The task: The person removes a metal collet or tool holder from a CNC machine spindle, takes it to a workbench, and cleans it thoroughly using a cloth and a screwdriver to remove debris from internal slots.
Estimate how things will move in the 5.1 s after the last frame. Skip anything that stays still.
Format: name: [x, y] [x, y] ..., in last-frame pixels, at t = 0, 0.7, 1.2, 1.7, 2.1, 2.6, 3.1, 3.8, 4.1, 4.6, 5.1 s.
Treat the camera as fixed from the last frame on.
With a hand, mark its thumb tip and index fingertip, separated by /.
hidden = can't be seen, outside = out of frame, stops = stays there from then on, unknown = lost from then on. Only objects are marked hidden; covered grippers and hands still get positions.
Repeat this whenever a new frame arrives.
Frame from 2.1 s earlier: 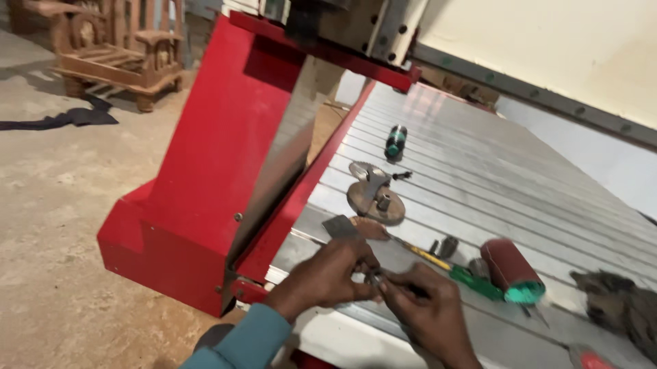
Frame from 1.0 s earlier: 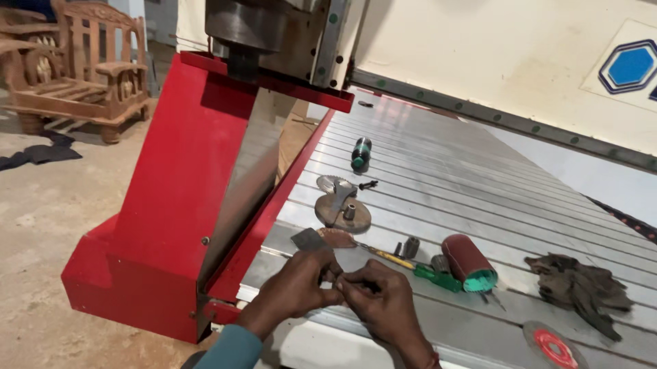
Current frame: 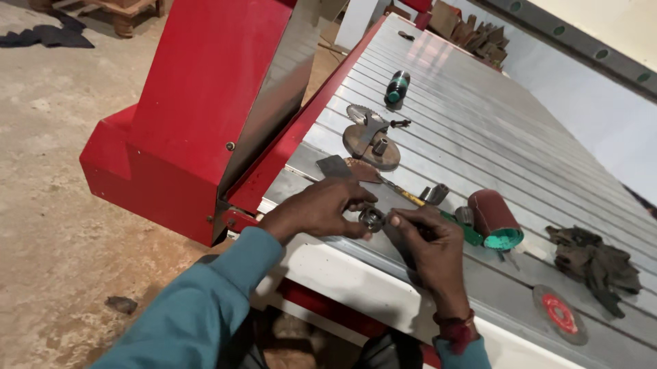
right hand: [394, 222]/[391, 215] [389, 228]/[389, 219] [380, 229]/[383, 218] [384, 233]/[387, 224] [382, 233]/[387, 220] [380, 231]/[385, 222] [383, 230]/[387, 218] [376, 229]/[379, 219] [375, 227]/[378, 218] [378, 226]/[382, 217] [379, 223]/[382, 215]

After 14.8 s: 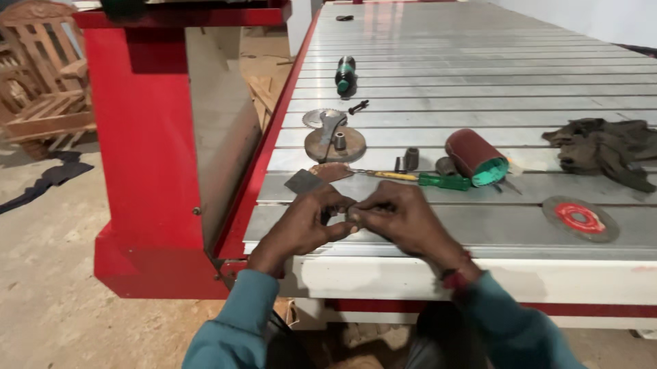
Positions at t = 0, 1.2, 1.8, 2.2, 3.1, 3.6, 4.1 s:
round metal collet nut: [351, 214] [343, 219] [333, 218] [344, 219] stops
small thin metal bit: [365, 210] hidden [348, 215] [358, 206] hidden hidden [355, 219]
right hand: [355, 220]/[357, 213] [350, 223]/[349, 213] [344, 223]/[346, 213] [365, 211]/[359, 202] [352, 224]/[349, 213] [346, 227]/[345, 218] [353, 226]/[351, 215]

